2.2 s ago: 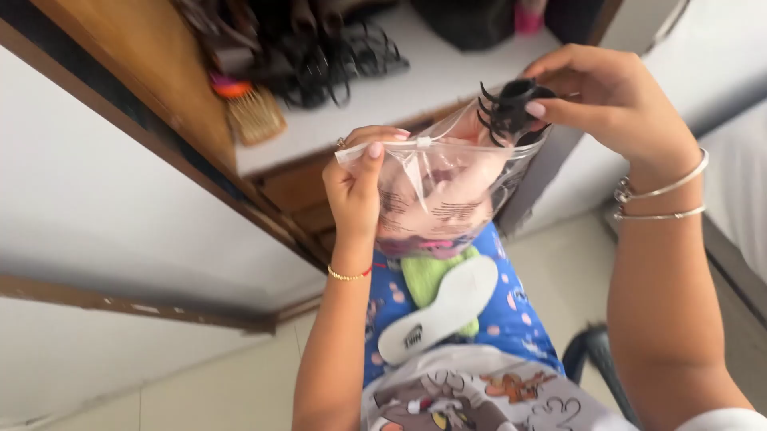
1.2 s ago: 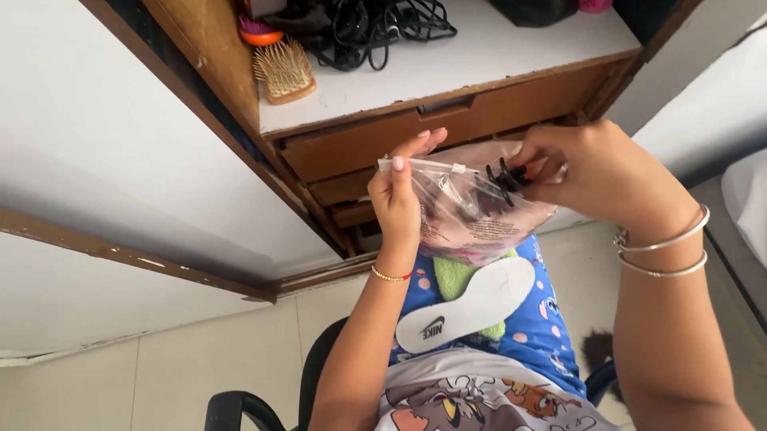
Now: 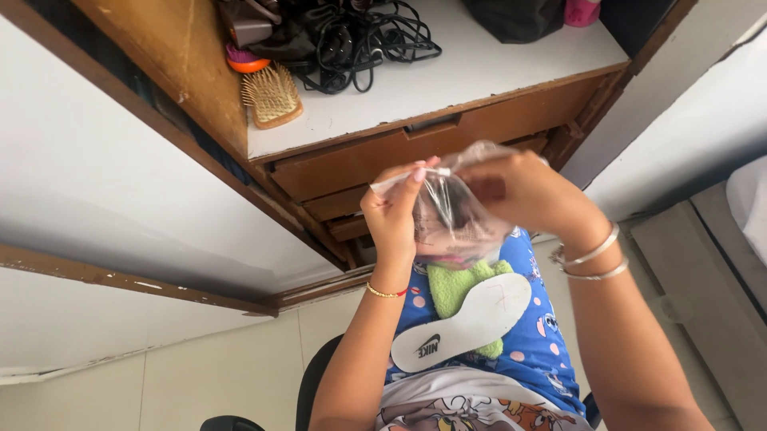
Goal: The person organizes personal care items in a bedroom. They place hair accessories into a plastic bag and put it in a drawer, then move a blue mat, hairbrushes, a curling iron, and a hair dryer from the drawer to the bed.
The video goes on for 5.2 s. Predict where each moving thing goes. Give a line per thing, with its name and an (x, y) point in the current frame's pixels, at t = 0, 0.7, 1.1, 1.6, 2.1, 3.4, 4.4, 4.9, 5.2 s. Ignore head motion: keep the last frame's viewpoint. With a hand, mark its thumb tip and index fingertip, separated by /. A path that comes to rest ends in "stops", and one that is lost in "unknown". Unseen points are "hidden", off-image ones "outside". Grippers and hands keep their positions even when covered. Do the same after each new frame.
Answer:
clear plastic zip bag: (458, 210) (562, 213) (574, 241) (569, 236) (522, 232) (476, 213) (556, 283) (560, 280) (567, 268)
black claw hair clip: (446, 204) (550, 228) (569, 227) (548, 219) hidden hidden hidden hidden hidden
left hand: (426, 165)/(428, 163) (530, 187)/(520, 188) (538, 175)/(516, 193) (521, 151)/(512, 152) (548, 190)/(549, 190) (503, 221)/(490, 141) (590, 260)/(592, 212) (584, 225)/(568, 220) (574, 206)/(572, 209)
right hand: (480, 204)/(451, 182) (556, 196)/(561, 180) (606, 207)/(601, 200) (669, 207)/(654, 190) (601, 197)/(605, 181) (499, 209)/(499, 146) unknown

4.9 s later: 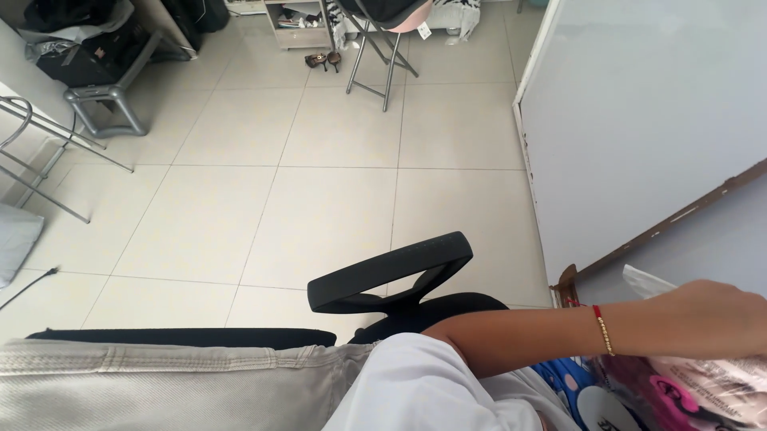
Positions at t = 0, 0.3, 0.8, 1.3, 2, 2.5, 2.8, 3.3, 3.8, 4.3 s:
clear plastic zip bag: (695, 383) (685, 368) (565, 286) (415, 277) (501, 278) (647, 218) (664, 175) (732, 98) outside outside
left hand: (764, 341)/(739, 324) (730, 305)/(727, 308) (579, 235)/(579, 185) (416, 267)/(404, 233) (484, 216)/(479, 202) (549, 249)/(524, 161) (595, 196)/(560, 147) (647, 151)/(599, 64) outside outside

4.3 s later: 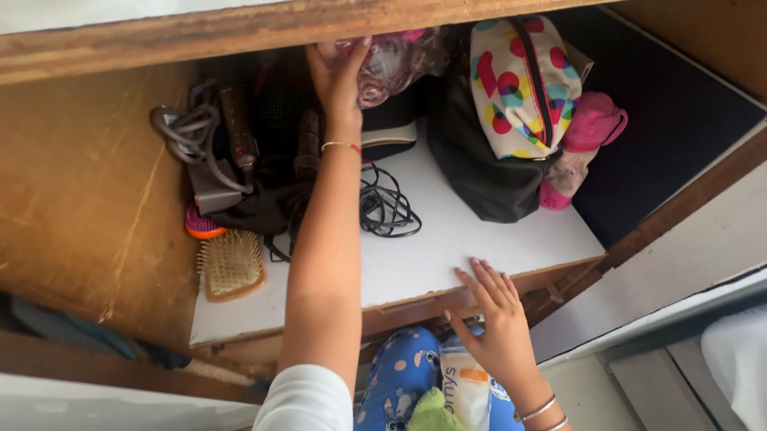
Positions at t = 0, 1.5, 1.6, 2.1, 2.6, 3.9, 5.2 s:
clear plastic zip bag: (389, 60) hidden hidden hidden hidden (418, 49) (418, 49)
left hand: (366, 41)/(320, 18) (491, 47)/(497, 33) (486, 54)/(502, 35) (367, 221)/(353, 194) (309, 229)/(291, 207) (303, 205)/(299, 230) (329, 74)/(327, 94)
right hand: (450, 311)/(455, 270) (460, 309)/(460, 276) (461, 311)/(460, 279) (464, 306)/(460, 277) (370, 225)/(376, 198) (307, 196)/(297, 172) (333, 210)/(325, 181)

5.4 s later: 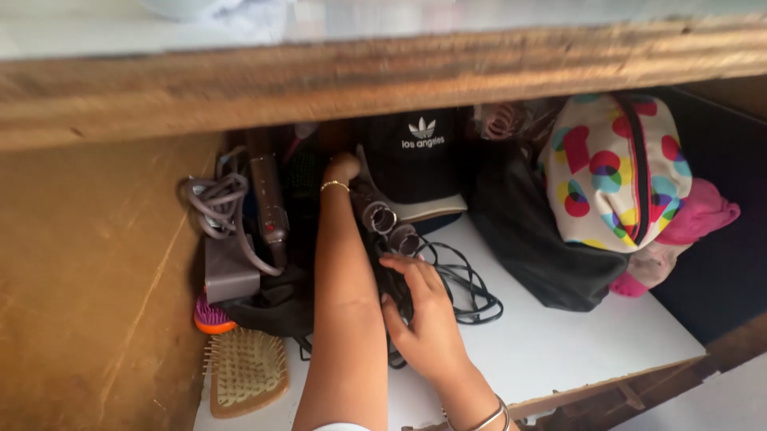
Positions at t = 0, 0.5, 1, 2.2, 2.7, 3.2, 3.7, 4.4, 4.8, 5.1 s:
clear plastic zip bag: (515, 120) (515, 120) (515, 120) (515, 120) (515, 120) (515, 120) (515, 120) (570, 116) (577, 204) outside
black satin cloth: (276, 305) (276, 305) (276, 305) (291, 312) (268, 322) (380, 302) (689, 333) (618, 253) (601, 243) (699, 352)
mauve hair dryer attachment: hidden hidden (329, 124) (521, 268) (508, 291) (508, 291) (508, 291) hidden hidden hidden
left hand: (359, 154)/(355, 167) (358, 145)/(344, 151) (361, 137)/(347, 126) (261, 322)/(265, 318) (240, 309)/(240, 296) (284, 305)/(274, 285) (505, 146)/(471, 134) (496, 124)/(500, 140) (456, 247)/(444, 243) outside
right hand: (390, 301)/(382, 263) (396, 299)/(389, 265) (408, 299)/(404, 268) (510, 280)/(534, 270) (372, 352)/(361, 325) (410, 369)/(410, 337) (681, 356)/(674, 304) (598, 295)/(613, 253) (591, 253)/(603, 249) (624, 410)/(629, 379)

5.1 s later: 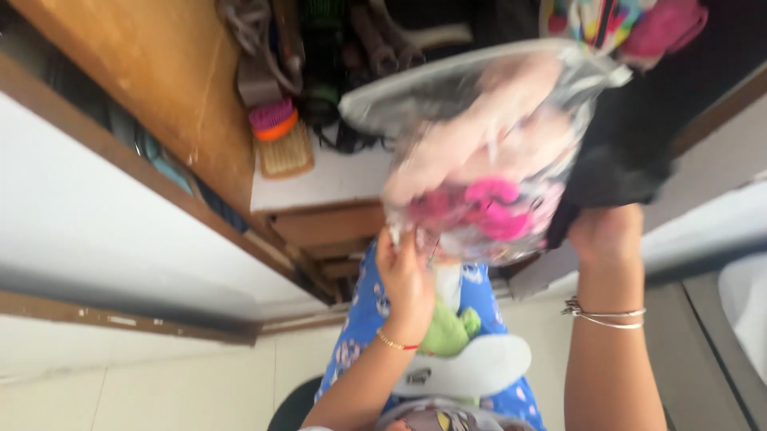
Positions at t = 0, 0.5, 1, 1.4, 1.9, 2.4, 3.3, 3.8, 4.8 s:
clear plastic zip bag: (485, 156) (418, 281) (389, 297) (393, 290) (436, 305) (429, 296) (421, 305) (463, 341) (452, 329)
black claw hair clip: hidden (400, 255) (383, 277) (384, 277) (400, 278) (416, 278) (428, 274) hidden hidden
black satin cloth: (623, 150) (499, 249) (507, 285) (507, 298) (518, 297) (531, 286) (505, 235) (470, 284) (426, 328)
left hand: (413, 226)/(404, 218) (358, 308)/(335, 270) (497, 286)/(486, 290) (505, 271)/(506, 271) (445, 276)/(439, 276) (362, 264)/(358, 262) (441, 302)/(436, 318) (464, 326)/(456, 327) (439, 353)/(411, 339)
right hand: (553, 189)/(566, 173) (485, 284)/(500, 243) (519, 298)/(546, 226) (516, 282)/(504, 274) (530, 294)/(519, 293) (546, 278)/(540, 283) (534, 222)/(547, 231) (472, 294)/(499, 313) (420, 367)/(413, 305)

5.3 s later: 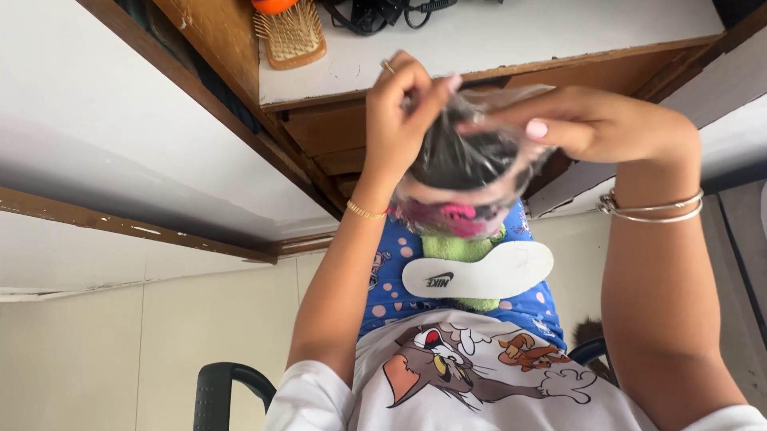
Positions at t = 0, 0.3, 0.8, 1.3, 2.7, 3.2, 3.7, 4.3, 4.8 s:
clear plastic zip bag: (461, 168) (457, 161) (459, 183) (477, 199) (481, 186) (471, 190) (486, 205) (499, 189) (501, 174)
black satin cloth: (461, 150) (444, 132) (442, 178) (464, 214) (458, 200) (454, 204) (473, 206) hidden hidden
black hair bow with pearls: hidden hidden hidden hidden outside (504, 64) (567, 151) (516, 181) (489, 190)
left hand: (453, 81)/(426, 107) (435, 91)/(421, 65) (406, 137)/(411, 131) (429, 179)/(432, 168) outside (487, 56)/(487, 42) (487, 232)/(480, 167) (492, 210)/(475, 211) (503, 225)/(486, 218)
right hand: (523, 131)/(466, 131) (469, 148)/(463, 132) (536, 151)/(552, 145) (482, 176)/(492, 134) (511, 200)/(523, 172) (505, 205)/(523, 105) (588, 130)/(578, 113) (475, 172)/(468, 162) (493, 211)/(527, 218)

